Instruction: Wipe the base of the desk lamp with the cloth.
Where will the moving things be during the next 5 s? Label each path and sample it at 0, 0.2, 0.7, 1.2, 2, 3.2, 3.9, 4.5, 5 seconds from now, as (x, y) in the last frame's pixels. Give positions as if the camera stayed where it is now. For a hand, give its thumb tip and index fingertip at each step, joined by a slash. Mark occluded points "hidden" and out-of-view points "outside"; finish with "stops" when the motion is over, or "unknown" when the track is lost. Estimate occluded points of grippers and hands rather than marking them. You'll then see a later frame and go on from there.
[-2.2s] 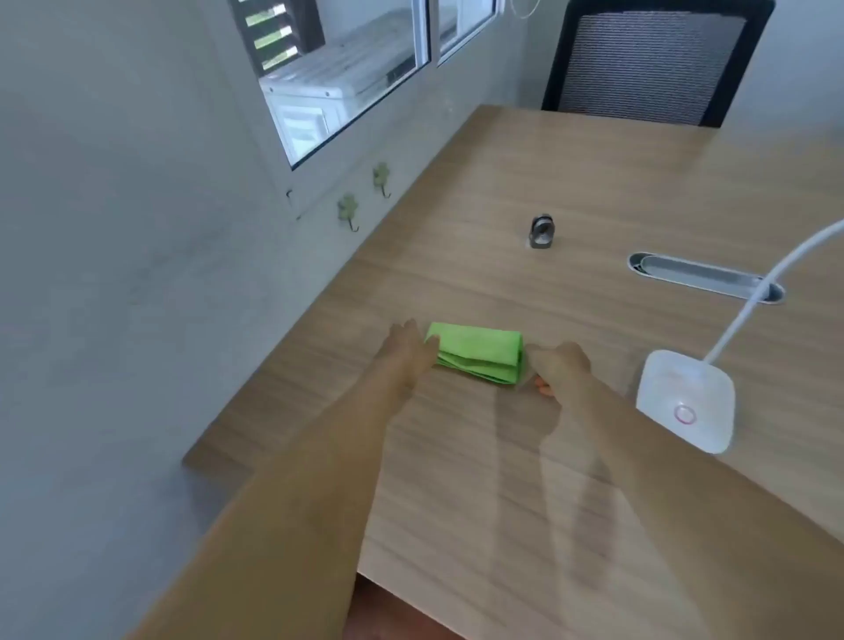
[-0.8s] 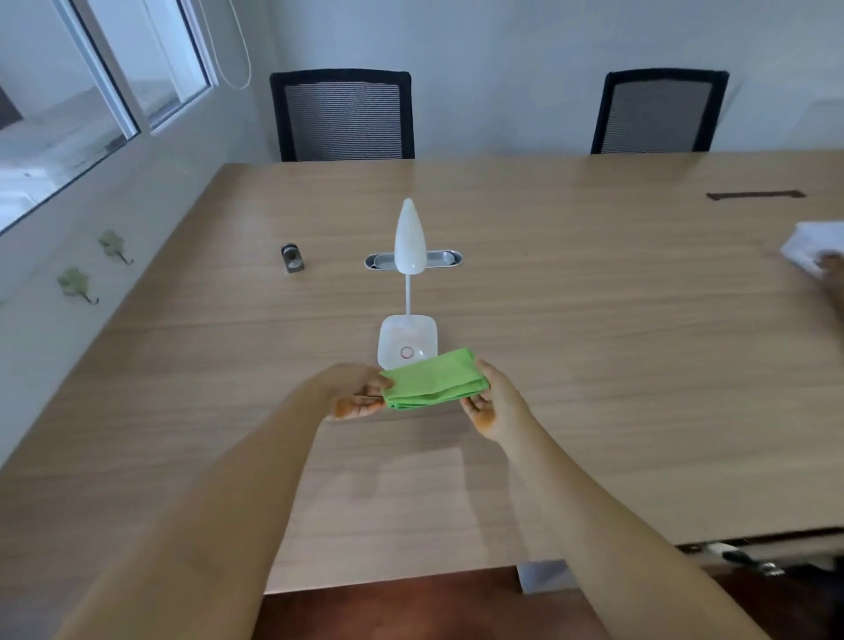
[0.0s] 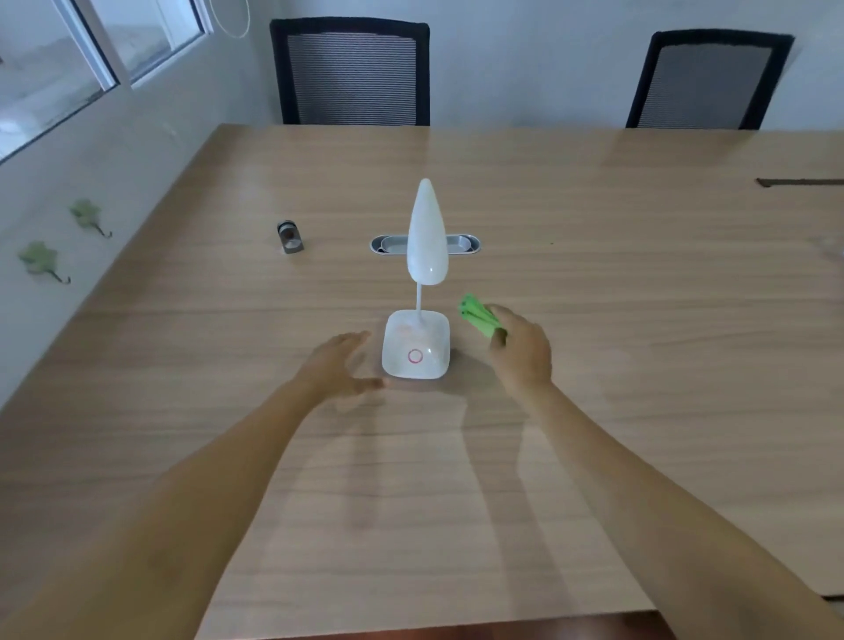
green cloth: (481, 317) (447, 315) (442, 369) (425, 350) (447, 379) (425, 338) (425, 353) (415, 349) (437, 360)
left hand: (385, 382)/(363, 332) (394, 373)/(381, 329) stops
right hand: (507, 336)/(489, 304) (479, 330)/(457, 304) (472, 380)/(437, 366) (447, 361)/(417, 340) (478, 383)/(442, 365) (425, 366)/(426, 328) (430, 393)/(426, 344) (421, 381)/(422, 344) (447, 387)/(425, 352)

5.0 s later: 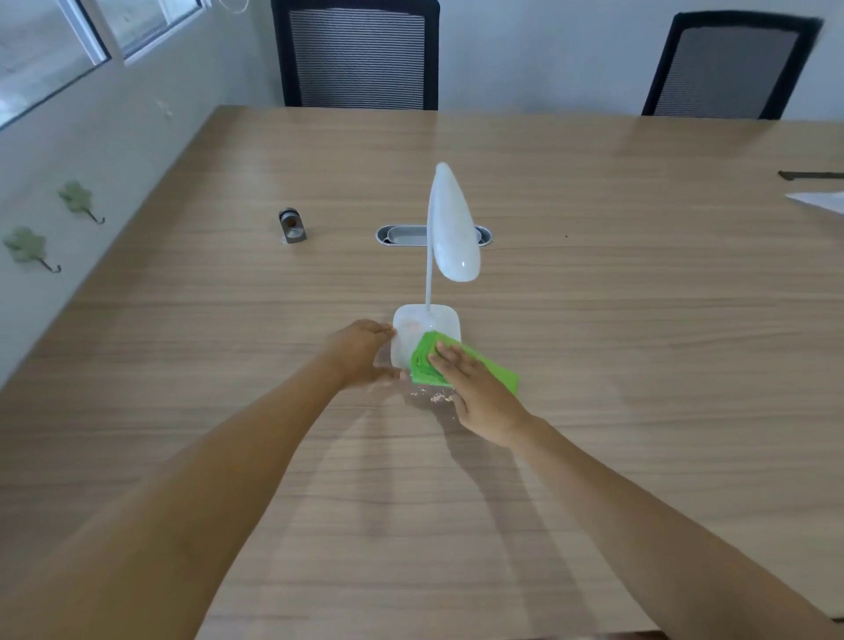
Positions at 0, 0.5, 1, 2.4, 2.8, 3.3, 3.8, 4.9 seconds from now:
green cloth: (448, 359) (437, 346) (434, 352) (411, 363) (409, 342) (409, 341) (381, 340) (399, 322)
left hand: (405, 373)/(393, 323) (406, 373)/(394, 323) (401, 374)/(394, 323) (408, 350)/(404, 318) (415, 336)/(402, 307) (405, 332)/(403, 309) (365, 321)/(369, 306) (405, 361)/(396, 318)
right hand: (458, 388)/(435, 351) (452, 375)/(424, 337) (443, 382)/(416, 346) (451, 361)/(450, 328) stops

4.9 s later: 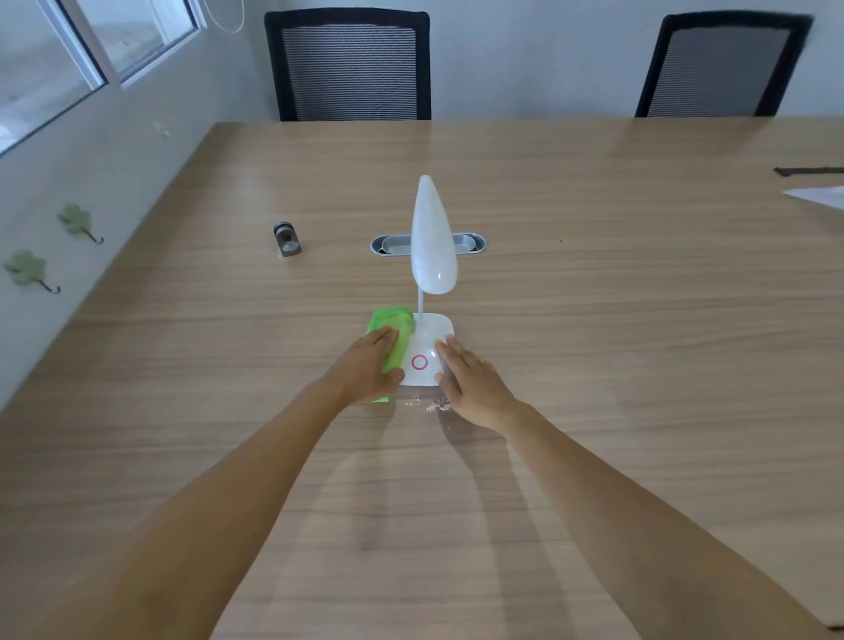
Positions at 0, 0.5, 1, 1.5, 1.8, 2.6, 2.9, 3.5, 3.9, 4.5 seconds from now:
green cloth: (393, 333) (385, 334) (387, 335) (383, 331) (398, 315) (347, 336) (379, 335) (341, 348) (369, 331) (366, 327)
left hand: (399, 372)/(389, 328) (367, 373)/(389, 338) (367, 371)/(399, 338) (358, 367)/(391, 331) (375, 357)/(396, 314) (325, 372)/(351, 331) (364, 374)/(393, 333) (335, 378)/(361, 342) (359, 368)/(382, 336) (337, 361)/(368, 323)

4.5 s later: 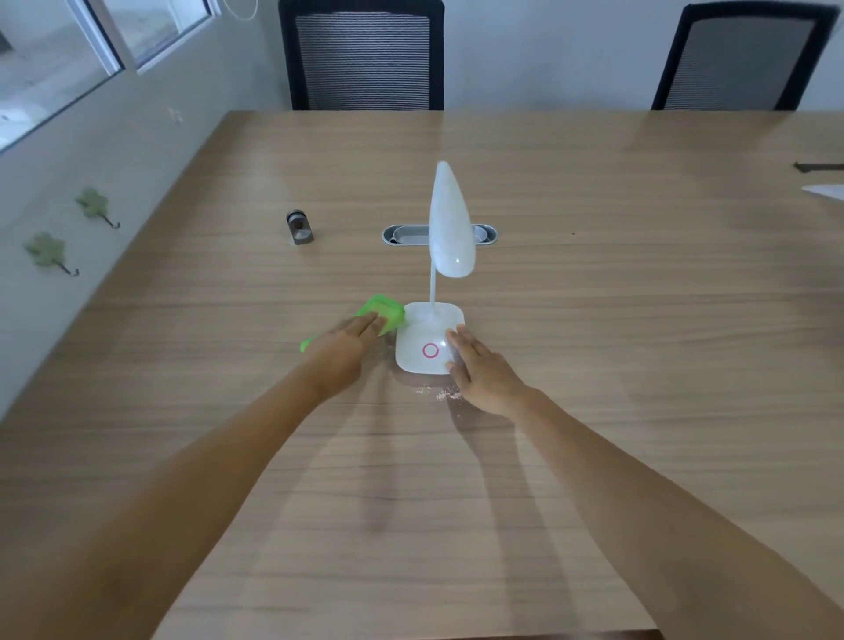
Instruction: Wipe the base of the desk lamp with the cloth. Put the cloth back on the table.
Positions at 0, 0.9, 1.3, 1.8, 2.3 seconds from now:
green cloth: (378, 314) (337, 378) (326, 371) (214, 407) (195, 423)
left hand: (349, 347)/(380, 311) (318, 422)/(306, 387) (285, 390)/(287, 374) (152, 389)/(149, 400) (147, 429)/(147, 415)
right hand: (451, 362)/(451, 330) (388, 388)/(368, 367) (372, 370)/(359, 355) (255, 376)/(262, 357) (243, 409)/(241, 402)

